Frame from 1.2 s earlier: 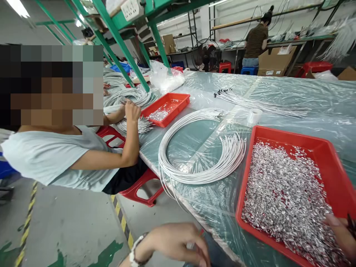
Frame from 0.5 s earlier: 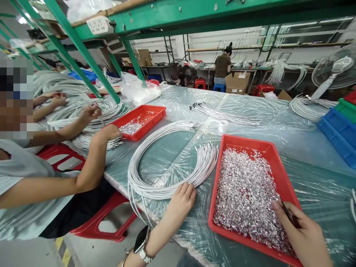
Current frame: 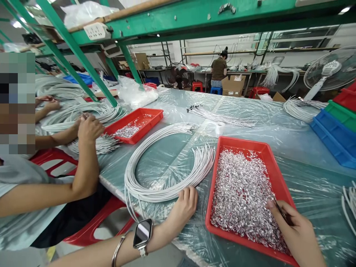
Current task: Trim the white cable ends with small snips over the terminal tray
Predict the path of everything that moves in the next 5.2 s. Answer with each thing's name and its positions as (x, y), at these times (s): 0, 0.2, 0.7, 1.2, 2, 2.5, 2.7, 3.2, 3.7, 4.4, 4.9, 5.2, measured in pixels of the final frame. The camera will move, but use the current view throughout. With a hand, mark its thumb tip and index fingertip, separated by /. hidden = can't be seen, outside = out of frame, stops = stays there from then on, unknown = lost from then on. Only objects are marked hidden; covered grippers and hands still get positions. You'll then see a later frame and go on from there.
small dark snips: (284, 214) (284, 214) (283, 215) (284, 213) (280, 218) (270, 218) (268, 217) stops
single white cable: hidden hidden (164, 195) (197, 200) (205, 190) (208, 187) (208, 187) (210, 188) (211, 187) (214, 187) stops
left hand: (188, 198)/(192, 192) (192, 195)/(192, 195) (194, 185)/(196, 189) (260, 204)/(262, 218) (257, 219)/(263, 231) (252, 208)/(246, 223) (252, 207)/(245, 223) (250, 212)/(247, 222) (253, 210)/(251, 230) (255, 209)/(251, 230) stops
right hand: (266, 207)/(269, 211) (265, 205)/(267, 209) (266, 205)/(265, 210) (277, 205)/(270, 213) (268, 217)/(265, 210) (259, 218)/(257, 217) (258, 217)/(257, 217) (257, 216)/(257, 216) (256, 216)/(256, 216) (257, 218)/(255, 216) stops

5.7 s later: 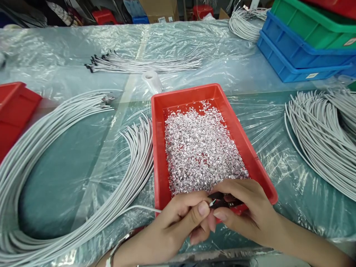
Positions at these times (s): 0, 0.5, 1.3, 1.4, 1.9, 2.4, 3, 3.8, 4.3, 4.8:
small dark snips: (225, 201) (226, 205) (232, 200) (233, 200) (232, 202) (229, 202) (228, 202) (226, 198) (248, 223) (232, 229)
single white cable: (133, 207) (133, 206) (136, 199) (135, 199) (136, 195) (137, 191) (136, 189) (135, 189) (131, 192) (130, 193)
left hand: (209, 203)/(211, 233) (213, 216)/(208, 238) (213, 211)/(223, 232) (212, 211)/(221, 228) (213, 211)/(223, 214) (210, 209)/(217, 206) (207, 209)/(214, 206) (206, 202)/(212, 201) (208, 204)/(216, 201) (208, 204)/(217, 200)
right hand: (215, 216)/(211, 204) (214, 220)/(213, 212) (218, 215)/(213, 208) (216, 214)/(214, 212) (219, 215)/(217, 209) (217, 215)/(213, 200) (213, 216)/(212, 203) (206, 227)/(209, 191) (231, 199)/(219, 196) (230, 205)/(218, 202)

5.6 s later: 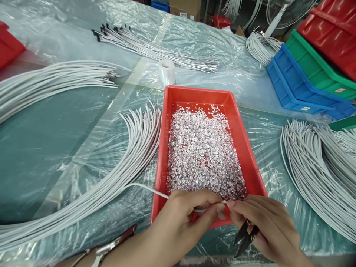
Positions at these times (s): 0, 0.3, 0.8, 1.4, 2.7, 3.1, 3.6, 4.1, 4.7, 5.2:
small dark snips: (246, 237) (247, 240) (245, 240) (258, 180) (227, 196) (229, 199) (233, 204) (234, 211) (235, 211) (246, 204)
single white cable: (133, 185) (134, 186) (136, 188) (135, 193) (126, 201) (132, 199) (136, 196) (139, 194) stops
left hand: (221, 207)/(232, 219) (223, 208)/(239, 222) (221, 208)/(226, 221) (218, 221)/(218, 222) (214, 188)/(207, 209) (215, 190)/(210, 209) (219, 201)/(211, 214) (221, 208)/(217, 215) (218, 204)/(219, 219) (220, 198)/(221, 221)
right hand: (241, 209)/(229, 205) (238, 211)/(229, 207) (238, 214)/(228, 211) (240, 171)/(255, 190) (214, 203)/(211, 195) (216, 205)/(213, 198) (217, 211)/(213, 209) (216, 219)/(214, 214) (220, 217)/(215, 215) (227, 212)/(229, 198)

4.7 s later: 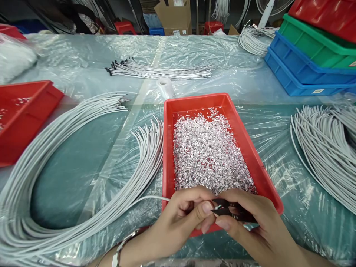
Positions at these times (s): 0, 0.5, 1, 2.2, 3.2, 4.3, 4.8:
small dark snips: (234, 211) (244, 203) (244, 245) (233, 254) (247, 251) (250, 263) (252, 262)
single white cable: (143, 198) (142, 197) (136, 199) (131, 203) (135, 202) stops
left hand: (213, 204)/(217, 218) (214, 198)/(217, 220) (216, 198)/(216, 214) (214, 202)/(217, 218) (215, 201)/(214, 226) (223, 212)/(222, 238) (224, 216)/(221, 243)
right hand: (216, 217)/(215, 215) (226, 212)/(227, 198) (230, 211)/(221, 203) (229, 219)/(213, 206) (233, 224)/(218, 212) (240, 233)/(222, 227) (243, 240)/(223, 229)

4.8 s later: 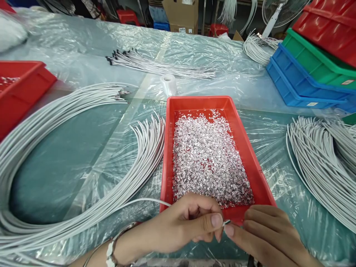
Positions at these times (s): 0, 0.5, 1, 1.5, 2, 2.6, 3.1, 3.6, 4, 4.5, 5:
small dark snips: (254, 262) (257, 260) (256, 257) (253, 253) (249, 251) (251, 256) (253, 256) (255, 256) (252, 256) (252, 257) (262, 244)
left hand: (226, 216)/(221, 242) (227, 220)/(222, 246) (225, 217)/(221, 236) (226, 216)/(218, 233) (226, 214)/(217, 230) (225, 215)/(221, 234) (223, 207)/(219, 232) (225, 213)/(224, 233) (226, 216)/(222, 233) (226, 212)/(222, 238) (223, 211)/(219, 236)
right hand: (246, 240)/(224, 229) (236, 235)/(230, 232) (237, 225)/(230, 224) (233, 222)/(229, 225) (235, 218)/(228, 222) (234, 225)/(230, 228) unknown

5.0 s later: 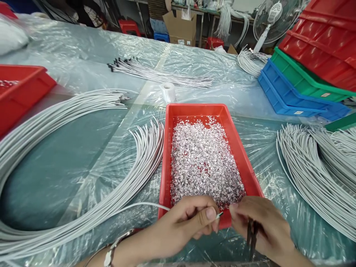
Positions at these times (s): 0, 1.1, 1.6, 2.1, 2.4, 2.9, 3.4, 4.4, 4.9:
small dark snips: (252, 236) hidden hidden (245, 178) (245, 182) (245, 183) (244, 181) (229, 213) (224, 216)
single white cable: hidden hidden hidden hidden hidden outside outside (109, 260) (117, 246)
left hand: (218, 208)/(214, 233) (156, 252)/(156, 242) (146, 244)/(145, 232) outside (114, 216)/(130, 200) (114, 214)/(126, 205) (168, 252)/(179, 238) (206, 221)/(216, 214) (201, 220)/(209, 209)

